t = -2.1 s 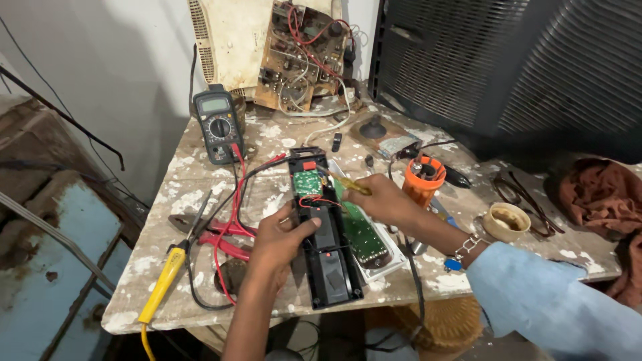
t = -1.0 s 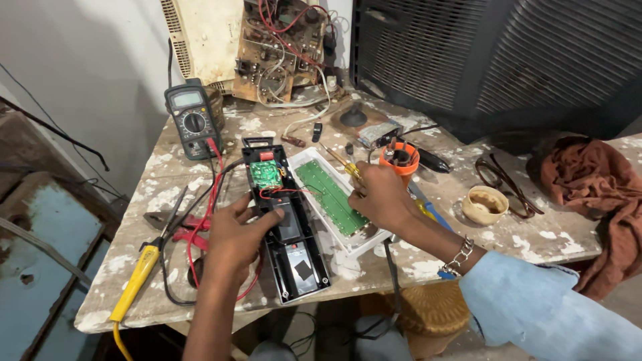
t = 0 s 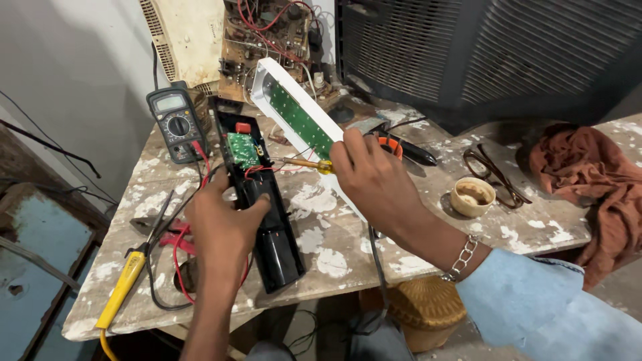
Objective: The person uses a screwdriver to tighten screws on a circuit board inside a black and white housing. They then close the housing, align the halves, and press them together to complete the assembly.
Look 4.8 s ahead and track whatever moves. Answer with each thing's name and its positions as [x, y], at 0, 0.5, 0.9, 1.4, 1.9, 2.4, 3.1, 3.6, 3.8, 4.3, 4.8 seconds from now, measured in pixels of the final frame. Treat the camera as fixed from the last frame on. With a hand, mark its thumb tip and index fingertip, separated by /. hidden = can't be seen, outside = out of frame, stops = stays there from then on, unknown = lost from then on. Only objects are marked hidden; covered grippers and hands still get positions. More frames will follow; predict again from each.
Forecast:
black housing half with circuit board: [257, 199] [254, 128] [277, 99] [270, 88] [254, 83] [273, 180] [284, 213] [286, 220] [287, 218] [283, 221] [285, 226]
white housing half with LED panel: [306, 128] [318, 114] [333, 103] [347, 104] [337, 96] [342, 154] [323, 192] [321, 199] [319, 197] [318, 201] [319, 206]
slim yellow tester screwdriver: [321, 165] [326, 155] [331, 149] [336, 141] [338, 142] [369, 130] [338, 170] [331, 181] [327, 185] [321, 186] [349, 190]
left hand: [265, 197]/[248, 175] [271, 185]/[238, 133] [266, 161]/[256, 104] [258, 127]/[267, 88] [254, 126]/[248, 76] [276, 173]/[246, 144] [282, 203]/[268, 190] [284, 201]/[273, 193] [288, 197]/[273, 194] [280, 196]/[252, 173] [308, 170]/[314, 165]
right hand: [349, 161]/[348, 157] [361, 155]/[358, 151] [364, 150]/[363, 145] [369, 143]/[368, 138] [365, 142]/[365, 138] [368, 150]/[380, 152] [350, 188]/[351, 180] [347, 194]/[345, 182] [351, 201]/[344, 187] [346, 197]/[339, 184] [353, 210]/[358, 183]

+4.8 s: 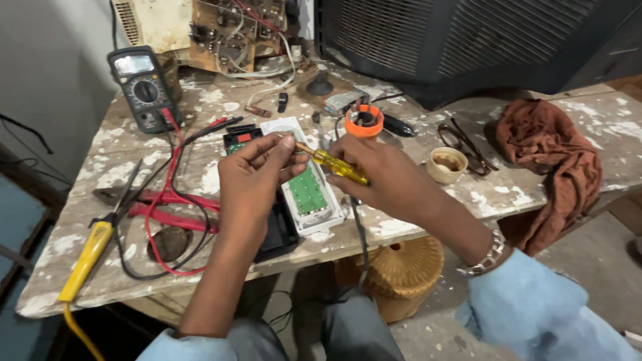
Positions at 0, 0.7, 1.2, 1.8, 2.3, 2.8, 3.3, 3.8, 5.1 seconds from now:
black housing half with circuit board: [273, 209] [273, 209] [273, 209] [273, 209] [273, 209] [259, 193] [258, 188] [259, 183] [255, 176]
white housing half with LED panel: [304, 183] [304, 183] [304, 183] [304, 183] [304, 183] [301, 175] [301, 172] [301, 171] [304, 156]
slim yellow tester screwdriver: [329, 161] [418, 211] [408, 227] [408, 220] [408, 212] [419, 213] stops
left hand: [287, 141]/[293, 138] [372, 222]/[365, 219] [344, 238]/[352, 232] [354, 227]/[350, 220] [292, 222]/[280, 208] [301, 253]/[244, 205] [315, 244]/[251, 202] [313, 241]/[269, 203] [318, 221]/[315, 211]
right hand: [332, 182]/[338, 155] [431, 223]/[426, 205] [416, 243]/[420, 221] [415, 237]/[423, 213] [400, 219]/[407, 202] [339, 241]/[338, 225] [356, 245]/[339, 218] [347, 242]/[337, 221] [342, 196]/[350, 167]

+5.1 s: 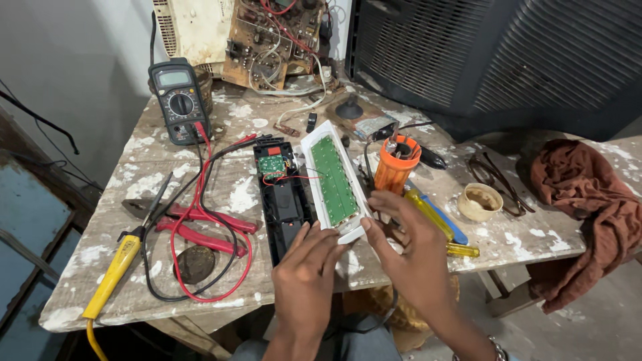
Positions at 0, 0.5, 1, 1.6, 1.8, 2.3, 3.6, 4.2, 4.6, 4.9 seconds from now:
black housing half with circuit board: [284, 201] [284, 201] [284, 201] [292, 205] [292, 206] [289, 208] [280, 214] [292, 214] [295, 208] [295, 208]
white housing half with LED panel: [335, 182] [329, 175] [330, 178] [322, 179] [318, 177] [303, 180] [296, 186] [302, 183] [305, 172] [315, 175]
left hand: [339, 246]/[336, 235] [337, 245]/[331, 232] [331, 238]/[306, 208] [289, 227]/[268, 199] [290, 225]/[266, 197] [283, 204]/[277, 196] [267, 210]/[267, 193] [275, 200]/[277, 183] [272, 199]/[267, 171] [275, 204]/[271, 173]
right hand: [366, 222]/[376, 194] [366, 201]/[340, 212] [364, 203]/[342, 206] [353, 208]/[345, 197] [344, 214]/[348, 194] [311, 234]/[326, 200] [299, 241]/[330, 206] [313, 228]/[336, 204] [340, 212]/[353, 201] [353, 202]/[348, 205]

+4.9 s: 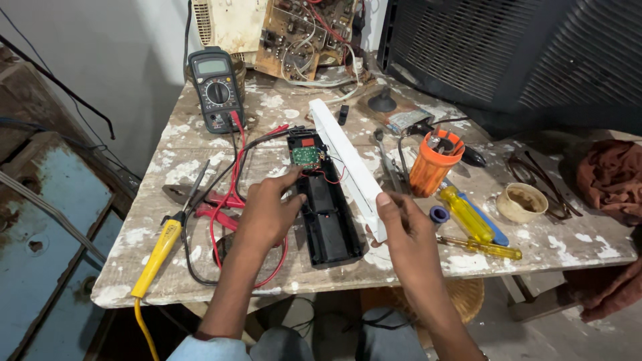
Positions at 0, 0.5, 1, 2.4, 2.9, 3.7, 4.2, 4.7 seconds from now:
black housing half with circuit board: [324, 201] [324, 201] [326, 199] [328, 208] [311, 217] [298, 204] stops
white housing half with LED panel: [348, 168] [353, 168] [349, 166] [344, 171] [332, 180] [319, 187] stops
left hand: [302, 196]/[299, 164] [301, 192]/[299, 168] [299, 193]/[298, 159] [333, 173]/[319, 157] [327, 176]/[309, 170] [312, 187]/[297, 177] [313, 188]/[294, 173] [312, 188]/[297, 180]
right hand: [384, 197]/[376, 200] [399, 199]/[379, 203] [392, 202]/[384, 201] [367, 212]/[388, 203] [325, 236]/[364, 209] [308, 248]/[347, 218] [310, 253]/[346, 220] [312, 265]/[348, 223]

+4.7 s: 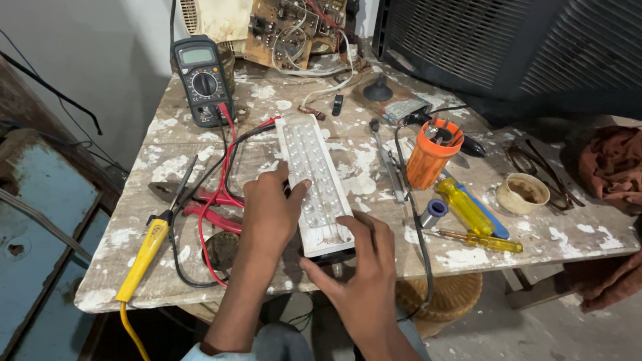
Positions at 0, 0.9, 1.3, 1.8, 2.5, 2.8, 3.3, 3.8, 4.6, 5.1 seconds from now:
black housing half with circuit board: [291, 196] [325, 248] [330, 251] [330, 251] [331, 248] [334, 243] [348, 237] [365, 192] [323, 155] [324, 155]
white housing half with LED panel: [315, 185] [314, 178] [315, 180] [317, 180] [317, 180] [319, 178] [323, 177] [332, 158] [302, 169] [293, 151]
left hand: [307, 182]/[292, 173] [317, 259]/[292, 210] [313, 257]/[297, 216] [311, 257]/[301, 216] [325, 222]/[299, 221] [312, 211]/[299, 204] [317, 208]/[313, 200] [336, 200]/[341, 196] [337, 177]/[343, 191] [322, 184]/[326, 172]
right hand: [308, 261]/[343, 217] [356, 249]/[348, 210] [356, 249]/[349, 215] [354, 245]/[351, 216] [353, 227]/[350, 209] [342, 208]/[351, 198] [353, 198]/[348, 197] [357, 191]/[364, 172] [326, 247]/[342, 199] [346, 212]/[347, 186]

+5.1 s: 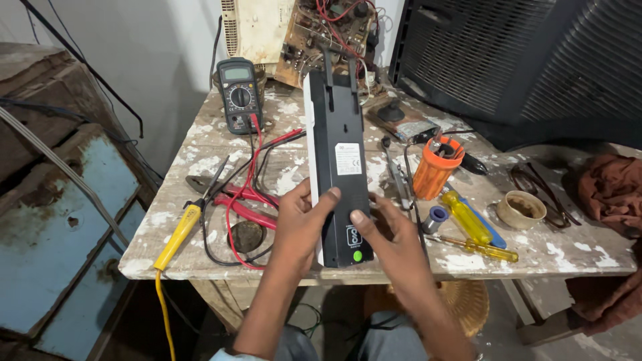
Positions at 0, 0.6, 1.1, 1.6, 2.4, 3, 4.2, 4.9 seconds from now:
black housing half with circuit board: [339, 165] [324, 166] [318, 163] [308, 176] [297, 165] [318, 159] [331, 172] [331, 171]
white housing half with LED panel: [311, 160] [347, 146] [345, 148] [321, 157] [317, 149] [338, 139] [356, 158] [350, 148]
left hand: [335, 191]/[340, 181] [322, 164]/[330, 176] [294, 169]/[340, 187] [277, 178]/[318, 175] [246, 156]/[280, 134] [279, 141]/[311, 121] [352, 156]/[326, 124] [346, 148]/[315, 111]
right hand: [356, 218]/[358, 196] [344, 212]/[353, 193] [340, 219]/[375, 196] [324, 230]/[365, 204] [314, 206]/[352, 165] [311, 169]/[360, 128] [355, 171]/[358, 120] [349, 165]/[352, 114]

